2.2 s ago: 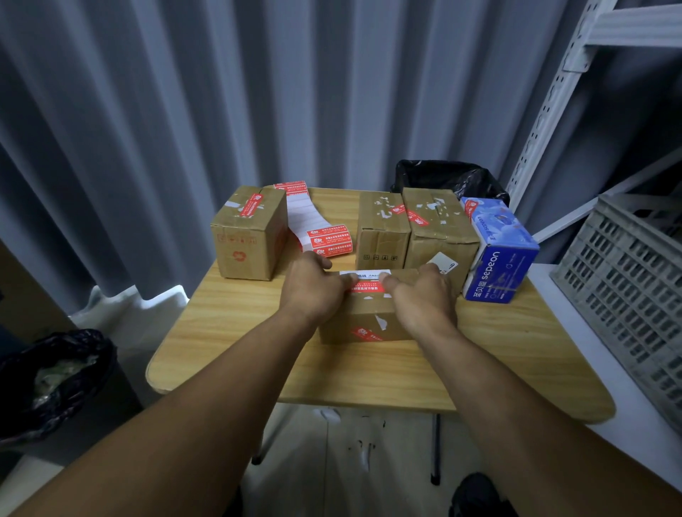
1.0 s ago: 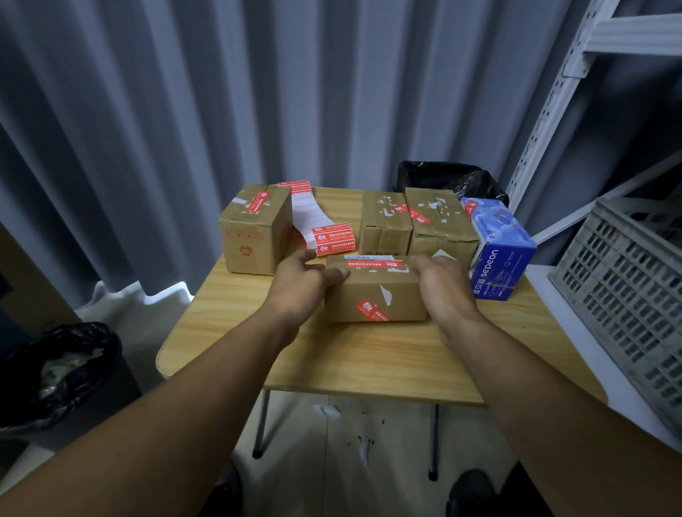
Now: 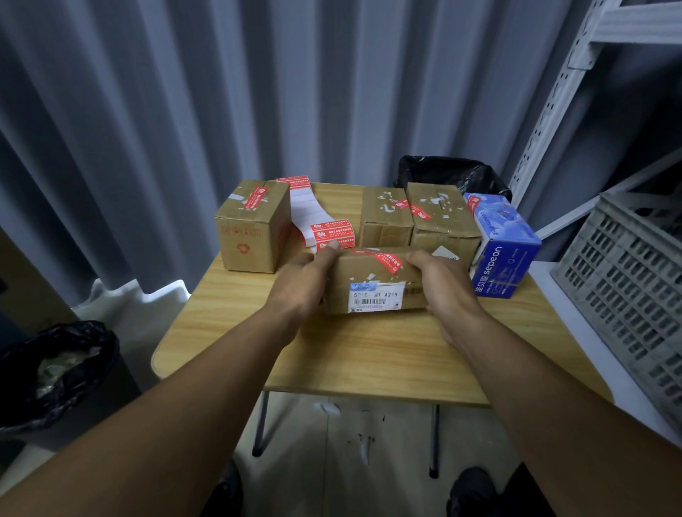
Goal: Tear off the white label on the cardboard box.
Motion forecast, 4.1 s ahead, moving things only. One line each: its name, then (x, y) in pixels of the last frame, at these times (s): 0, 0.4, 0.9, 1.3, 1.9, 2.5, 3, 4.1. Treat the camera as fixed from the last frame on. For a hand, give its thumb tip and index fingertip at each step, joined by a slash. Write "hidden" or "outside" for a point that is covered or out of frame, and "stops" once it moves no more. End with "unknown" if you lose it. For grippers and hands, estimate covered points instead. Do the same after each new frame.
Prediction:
small flat cardboard box with barcode label: (372, 281) (381, 289) (382, 290) (376, 274) (375, 294) (368, 308) (360, 301) (350, 283)
red seal sticker: (386, 260) (388, 260) (379, 262) (372, 258) (374, 290) (368, 306) (369, 302) (359, 289)
left hand: (335, 236)/(339, 261) (352, 252)/(343, 283) (374, 273)/(362, 303) (386, 279)/(370, 297) (344, 296)/(331, 244) (345, 328)/(341, 263) (349, 325)/(334, 254) (341, 307)/(330, 244)
right hand: (407, 249)/(403, 270) (409, 254)/(401, 264) (390, 252)/(398, 244) (368, 244)/(384, 228) (369, 310)/(366, 252) (360, 310)/(346, 283) (361, 290)/(351, 278) (356, 270)/(357, 274)

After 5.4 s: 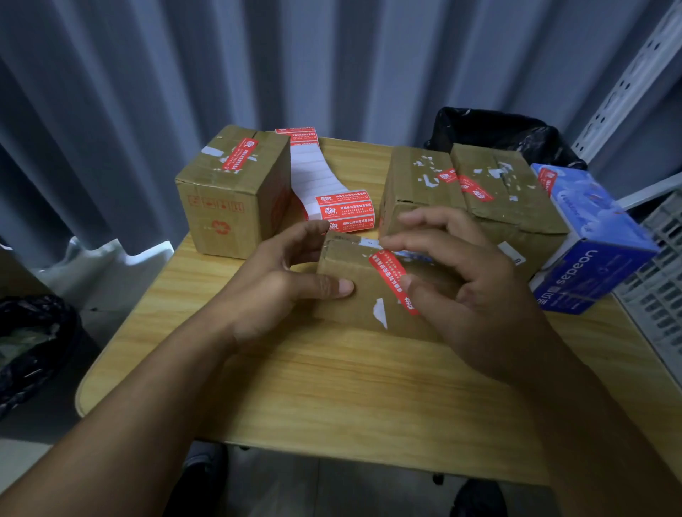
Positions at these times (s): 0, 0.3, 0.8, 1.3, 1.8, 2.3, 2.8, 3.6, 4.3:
small flat cardboard box with barcode label: (378, 288) (381, 291) (381, 293) (381, 292) (382, 293) (391, 291) (401, 300) (411, 303) (411, 303)
red seal sticker: (394, 280) (396, 280) (401, 292) (402, 289) (405, 289) (422, 258) (432, 254) (424, 220) (413, 203)
left hand: (347, 292)/(352, 231) (350, 300)/(354, 236) (348, 301)/(353, 240) (345, 295)/(354, 242) (343, 288)/(353, 244) (348, 269)/(354, 255) (351, 316)/(345, 236) (406, 249)/(396, 260) (374, 228)/(381, 240)
right hand: (400, 277)/(379, 242) (406, 277)/(397, 214) (400, 280)/(390, 279) (403, 278)/(394, 280) (408, 280)/(401, 283) (431, 245)/(429, 244) (441, 241)/(443, 230) (436, 247)/(442, 204) (436, 247)/(436, 188)

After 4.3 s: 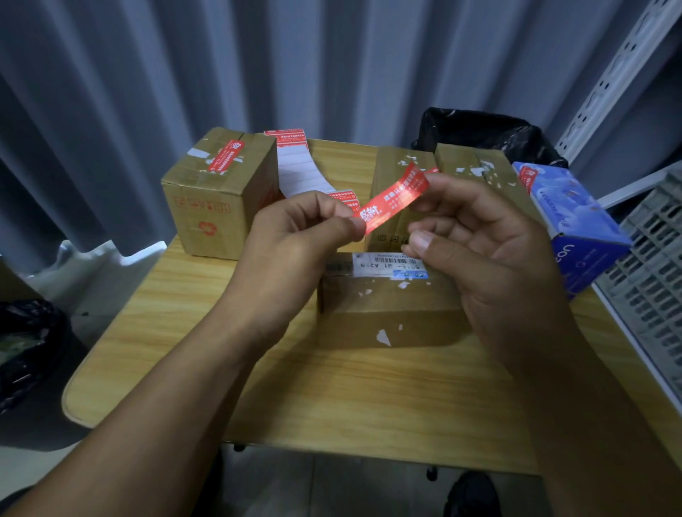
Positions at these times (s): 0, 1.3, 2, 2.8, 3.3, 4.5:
red seal sticker: (391, 200) (398, 232) (399, 242) (390, 268) (390, 273) (389, 279)
left hand: (355, 226)/(361, 237) (360, 238)/(359, 242) (359, 244)/(361, 252) (359, 252)/(352, 274) (355, 258)/(352, 276) (365, 275)/(352, 286)
right hand: (414, 243)/(413, 186) (433, 236)/(442, 234) (438, 231)/(449, 210) (416, 258)/(430, 249) (414, 262)/(427, 255) (412, 271)/(425, 263)

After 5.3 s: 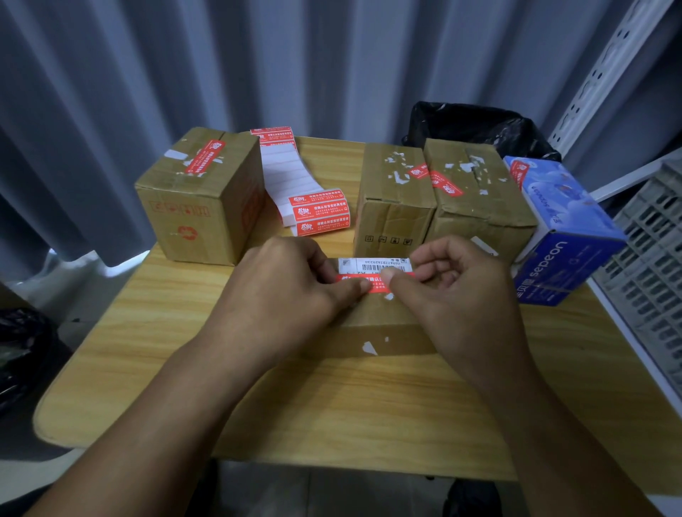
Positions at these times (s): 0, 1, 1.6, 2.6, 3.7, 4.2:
left hand: (372, 276)/(333, 290) (364, 271)/(331, 290) (369, 268)/(331, 284) (340, 267)/(330, 268) (336, 265)/(332, 267) (357, 270)/(332, 263)
right hand: (385, 269)/(410, 263) (403, 274)/(412, 255) (384, 272)/(407, 254) (405, 271)/(413, 250) (407, 268)/(416, 246) (391, 273)/(413, 251)

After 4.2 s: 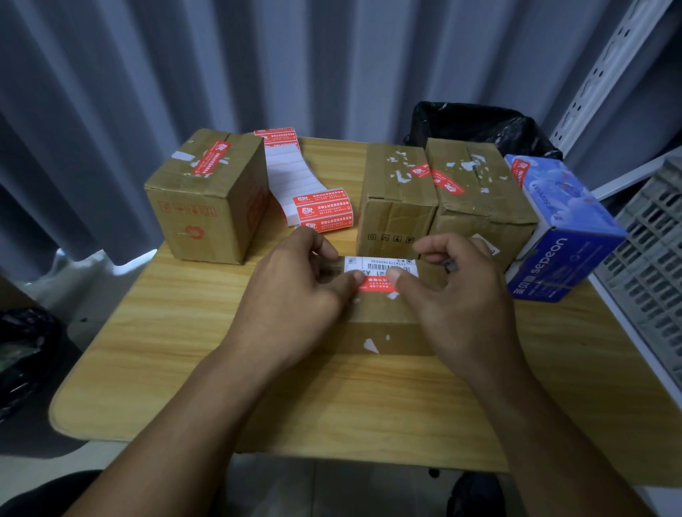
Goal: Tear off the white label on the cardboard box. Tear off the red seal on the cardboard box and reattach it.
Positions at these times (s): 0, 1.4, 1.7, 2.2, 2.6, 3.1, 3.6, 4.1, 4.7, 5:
small flat cardboard box with barcode label: (377, 307) (373, 306) (347, 301) (316, 295) (295, 277) (284, 260) (288, 256) (282, 249) (275, 247) (268, 241)
red seal sticker: (375, 284) (370, 284) (350, 270) (315, 266) (299, 250) (293, 233) (293, 230) (289, 221) (279, 219) (284, 215)
large cardboard box with red print: (207, 196) (207, 196) (207, 196) (207, 196) (207, 196) (207, 184) (219, 183) (206, 198) (197, 206) (193, 226)
left hand: (361, 268)/(336, 261) (331, 279)/(309, 263) (329, 265)/(288, 230) (316, 270)/(283, 229) (252, 229)/(246, 210) (241, 219)/(158, 154) (267, 209)/(242, 169) (236, 235)/(201, 180) (230, 234)/(166, 160) (305, 222)/(281, 152)
right hand: (394, 270)/(415, 249) (417, 279)/(428, 281) (380, 291)/(395, 296) (317, 370)/(330, 256) (298, 325)/(315, 238) (289, 300)/(307, 230) (290, 291)/(304, 228) (288, 277)/(299, 226) (290, 268)/(297, 220) (346, 219)/(356, 191)

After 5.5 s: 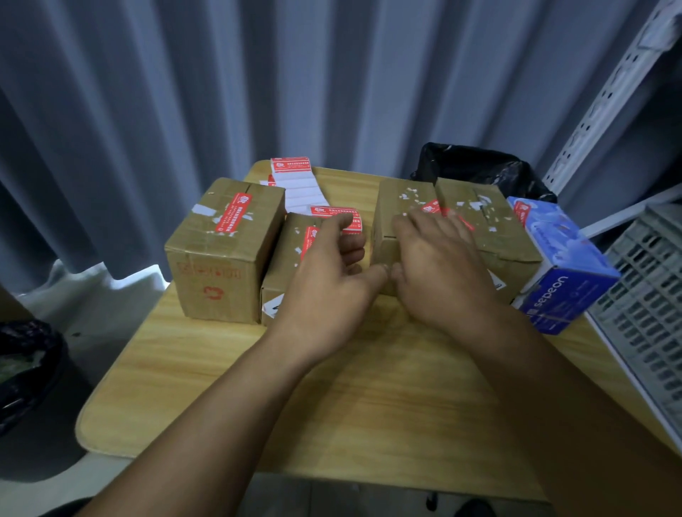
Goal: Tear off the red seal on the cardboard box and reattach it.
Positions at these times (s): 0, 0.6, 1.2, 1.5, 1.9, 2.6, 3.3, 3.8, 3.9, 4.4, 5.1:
cardboard box with large white shipping label: (405, 224) (397, 286) (406, 283) (423, 295) (434, 307) (449, 321) (440, 303) (437, 295) stops
left hand: (388, 271)/(361, 218) (392, 284)/(395, 241) (449, 324)/(382, 231) (433, 332)/(386, 223) (423, 322)/(397, 245) (438, 312)/(399, 267) (427, 304)/(403, 263) (423, 276)/(399, 259) (415, 273)/(401, 277) (408, 277)/(400, 277) (423, 287)/(389, 267)
right hand: (398, 268)/(399, 227) (420, 306)/(396, 266) (431, 295)/(441, 264) (481, 282)/(492, 258) (474, 283)/(492, 248) (467, 280)/(466, 235) (467, 276)/(492, 227) (414, 360)/(481, 219) (421, 367)/(469, 226) (445, 312)/(428, 272) (444, 311)/(449, 302)

